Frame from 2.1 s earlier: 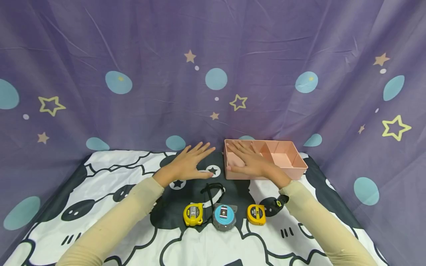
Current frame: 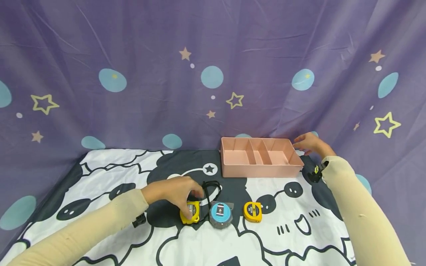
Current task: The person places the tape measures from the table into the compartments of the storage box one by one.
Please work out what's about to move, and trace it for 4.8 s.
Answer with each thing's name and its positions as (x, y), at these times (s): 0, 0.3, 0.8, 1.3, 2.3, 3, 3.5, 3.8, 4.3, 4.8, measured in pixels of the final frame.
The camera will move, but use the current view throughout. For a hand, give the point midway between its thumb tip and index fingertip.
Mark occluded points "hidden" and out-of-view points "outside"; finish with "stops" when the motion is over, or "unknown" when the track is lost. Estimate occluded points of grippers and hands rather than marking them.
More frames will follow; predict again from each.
pink storage box with compartments: (261, 157) (261, 157) (261, 157) (261, 157) (247, 157) (227, 158) (218, 159) stops
right hand: (289, 144) (290, 148) (289, 151) (290, 152) (277, 149) (259, 152) (250, 154) stops

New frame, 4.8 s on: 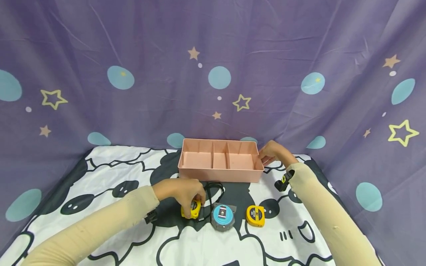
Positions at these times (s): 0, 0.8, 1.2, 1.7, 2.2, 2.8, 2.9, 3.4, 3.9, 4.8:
yellow tape measure with black strap: (191, 208) (196, 183) (197, 169) (197, 151) (196, 140) (196, 126) (196, 125) (197, 115) (198, 128) (199, 138)
left hand: (191, 212) (195, 187) (196, 171) (197, 154) (197, 142) (195, 128) (195, 127) (197, 118) (198, 130) (199, 139)

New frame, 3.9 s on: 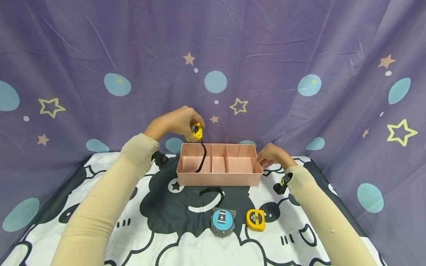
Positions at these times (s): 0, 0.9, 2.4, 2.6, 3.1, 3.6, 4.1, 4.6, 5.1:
yellow tape measure with black strap: (195, 132) (197, 142) (197, 156) (198, 157) (198, 159) stops
left hand: (195, 134) (197, 143) (197, 155) (197, 157) (198, 158) stops

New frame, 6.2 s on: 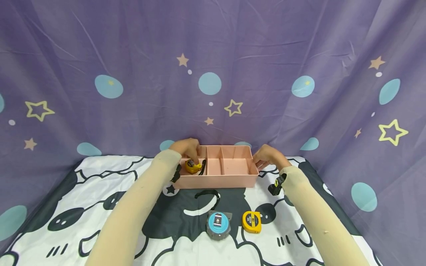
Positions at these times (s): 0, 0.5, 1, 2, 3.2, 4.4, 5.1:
left hand: (194, 160) (206, 158) (235, 178) (256, 222) (251, 229) (250, 229) (251, 222)

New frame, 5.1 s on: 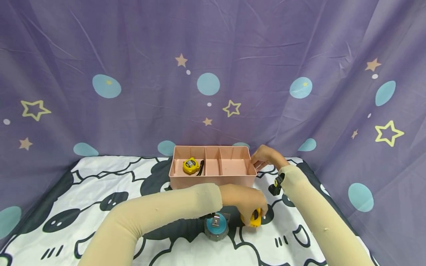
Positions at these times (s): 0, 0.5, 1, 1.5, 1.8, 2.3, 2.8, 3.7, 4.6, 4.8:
small orange-yellow tape measure: (254, 218) (250, 207) (241, 192) (233, 173) (226, 163) (221, 152) (221, 147) (219, 151) (216, 156) (215, 157)
left hand: (249, 223) (246, 211) (237, 196) (228, 178) (222, 168) (217, 156) (219, 149) (217, 152) (214, 158) (213, 159)

